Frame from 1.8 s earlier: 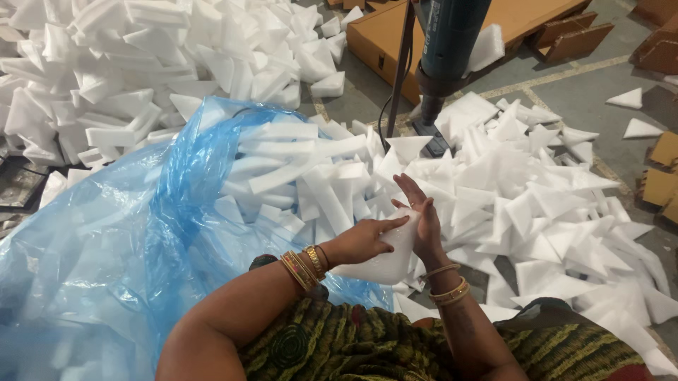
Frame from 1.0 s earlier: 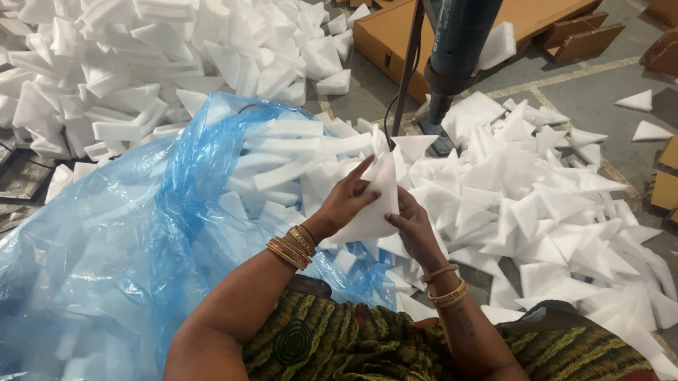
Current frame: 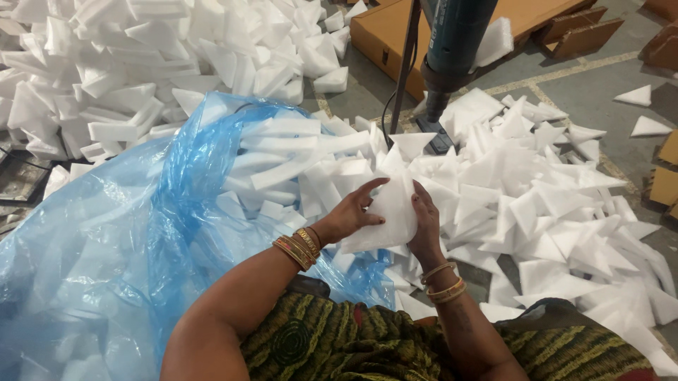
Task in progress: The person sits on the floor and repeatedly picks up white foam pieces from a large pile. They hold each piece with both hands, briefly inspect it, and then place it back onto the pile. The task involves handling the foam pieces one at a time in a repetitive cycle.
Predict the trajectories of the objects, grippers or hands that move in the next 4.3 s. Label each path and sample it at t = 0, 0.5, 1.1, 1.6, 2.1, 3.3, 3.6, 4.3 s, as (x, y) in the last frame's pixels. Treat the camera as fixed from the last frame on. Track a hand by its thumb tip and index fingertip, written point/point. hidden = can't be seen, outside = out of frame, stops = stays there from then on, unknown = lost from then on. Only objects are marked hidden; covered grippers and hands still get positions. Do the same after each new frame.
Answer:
white folded foam corner piece: (388, 214) (390, 214) (392, 208) (414, 163) (415, 164) (378, 220) (371, 226) (381, 205)
left hand: (382, 222)/(389, 179) (386, 227)/(393, 182) (386, 219)/(395, 176) (408, 167)/(416, 130) (410, 168)/(413, 130) (374, 214)/(386, 176) (371, 215)/(388, 182) (335, 181)/(333, 166)
right hand: (415, 196)/(407, 181) (414, 195)/(404, 181) (423, 189)/(405, 179) (479, 142)/(427, 131) (476, 142)/(433, 126) (428, 209)/(401, 174) (402, 200)/(402, 174) (423, 209)/(432, 185)

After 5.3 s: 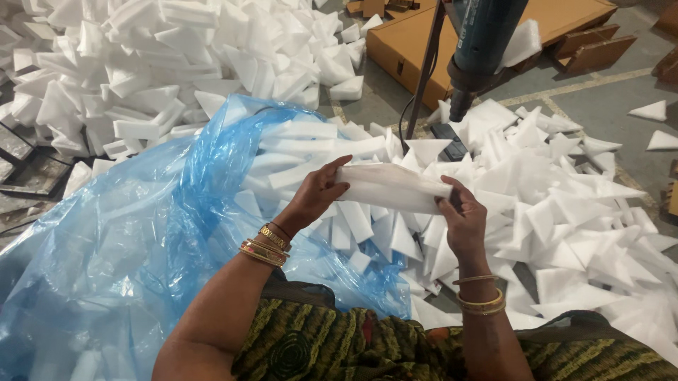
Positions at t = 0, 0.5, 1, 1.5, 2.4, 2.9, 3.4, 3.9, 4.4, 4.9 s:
white folded foam corner piece: (392, 187) (390, 195) (386, 208) (277, 76) hidden hidden hidden hidden hidden hidden
left hand: (348, 186)/(350, 156) (354, 182)/(358, 160) (354, 185)/(357, 182) (250, 146)/(257, 137) (333, 181)/(334, 166) (334, 211)/(318, 198) (322, 222)/(300, 204) (306, 240)/(264, 230) (324, 246)/(315, 239) (377, 215)/(366, 202)
right hand: (440, 201)/(442, 180) (434, 202)/(433, 183) (422, 218)/(421, 191) (416, 225)/(413, 213) (529, 217)/(529, 212) (572, 203)/(579, 204) (580, 162)/(603, 154) (513, 194)/(534, 175) (491, 227)/(505, 210) (449, 225)/(451, 207)

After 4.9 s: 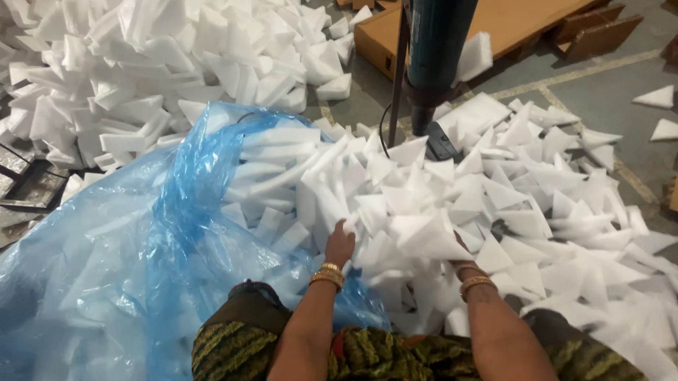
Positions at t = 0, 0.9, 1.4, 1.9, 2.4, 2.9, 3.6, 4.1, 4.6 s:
long white foam strip: hidden (368, 262) (366, 260) (364, 258) (360, 254) (353, 258) (362, 261) (381, 242) (404, 179)
white foam triangle: hidden (433, 228) (361, 225) (370, 228) (369, 230) (382, 240) (386, 239) (402, 224) (428, 170)
left hand: (355, 229)/(344, 215) (342, 212)/(368, 218) (348, 214)/(362, 209) (356, 215)/(371, 213) (360, 215)/(359, 199) (346, 211)/(349, 199) (352, 212)/(363, 204) (371, 200)/(390, 204) (396, 139)/(411, 142)
right hand: (426, 237)/(429, 218) (451, 225)/(453, 205) (373, 247)/(373, 223) (378, 235)/(374, 222) (375, 236)/(365, 228) (398, 242)/(392, 220) (394, 237)/(388, 212) (408, 224)/(403, 202) (434, 161)/(427, 145)

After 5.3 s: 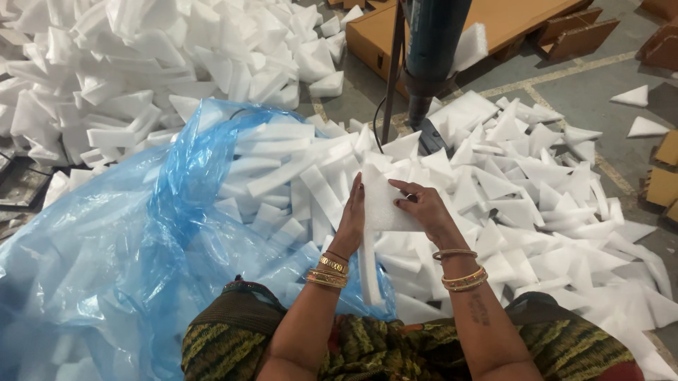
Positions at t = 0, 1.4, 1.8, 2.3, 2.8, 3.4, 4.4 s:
long white foam strip: (368, 235) (339, 222) (321, 212) (328, 222) (351, 225) (350, 227) (367, 225)
white foam triangle: (388, 208) (351, 240) (350, 226) (350, 240) (370, 256) (369, 248) (389, 251)
white foam triangle: hidden hidden hidden (417, 209) (362, 219) (384, 209) (390, 209)
left hand: (362, 189)/(363, 174) (328, 190)/(342, 185) (314, 195)/(314, 180) (324, 195)/(323, 188) (350, 199)/(347, 188) (350, 201)/(347, 190) (366, 199)/(371, 188)
right hand: (395, 205)/(390, 183) (374, 236)/(364, 237) (397, 258)/(402, 243) (419, 220)/(424, 213) (371, 232)/(365, 205) (394, 217)/(391, 196) (402, 212)/(395, 191)

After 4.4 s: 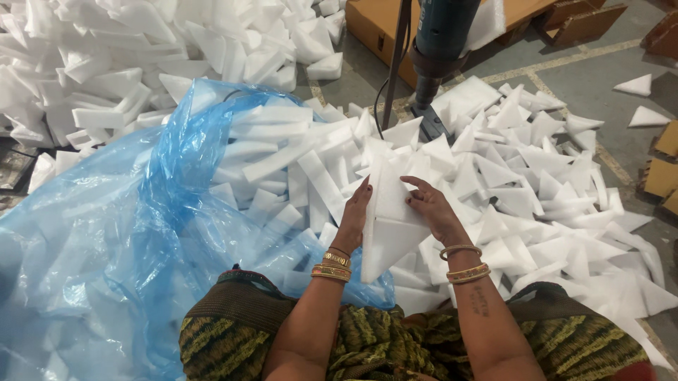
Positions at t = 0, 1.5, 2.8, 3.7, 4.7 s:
long white foam strip: (370, 214) (372, 215) (378, 203) (391, 246) (399, 148)
white foam triangle: (392, 241) (395, 236) (395, 216) (393, 226) (394, 136)
white foam triangle: (394, 198) (391, 192) (419, 179) (402, 214) (405, 121)
left hand: (370, 188)/(374, 176) (382, 194)/(364, 172) (352, 191)/(358, 189) (391, 224)/(387, 187) (393, 122)/(392, 90)
right hand: (407, 202)/(400, 180) (399, 193)/(392, 173) (445, 174)/(443, 160) (410, 190)/(401, 183) (418, 93)/(408, 94)

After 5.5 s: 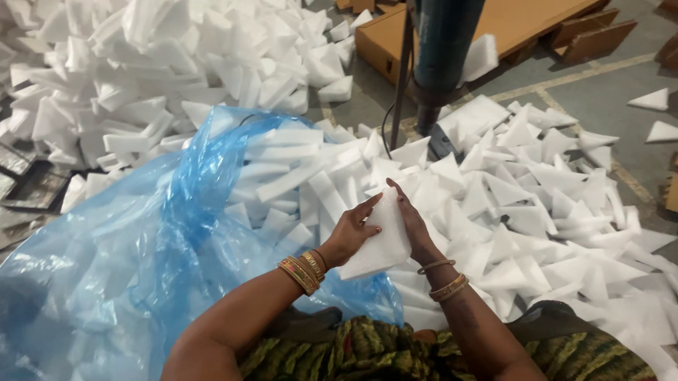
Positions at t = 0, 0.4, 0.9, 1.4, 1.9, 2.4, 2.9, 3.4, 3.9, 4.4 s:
long white foam strip: (390, 254) (383, 271) (385, 282) (362, 232) (362, 229) (393, 237) (418, 196) (413, 178) (394, 235) (381, 253)
white foam triangle: (381, 241) (376, 259) (379, 271) (354, 219) (349, 219) (383, 227) (407, 187) (403, 170) (387, 222) (372, 241)
white foam triangle: (389, 228) (383, 246) (387, 260) (364, 205) (363, 201) (394, 214) (421, 173) (416, 158) (396, 211) (381, 229)
left hand: (379, 231)/(381, 193) (373, 250)/(378, 208) (374, 264)/(393, 228) (348, 208)/(345, 175) (341, 206)/(336, 179) (380, 223)/(381, 189) (402, 179)/(407, 152) (398, 159)/(399, 133) (386, 216)/(391, 185) (375, 227)/(384, 203)
right hand: (401, 197)/(387, 181) (394, 198)/(378, 184) (415, 188)/(386, 180) (372, 221)/(367, 199) (381, 219)/(385, 187) (406, 197)/(398, 183) (440, 156)/(419, 151) (426, 140)/(414, 135) (411, 187)/(400, 173) (400, 196)/(383, 186)

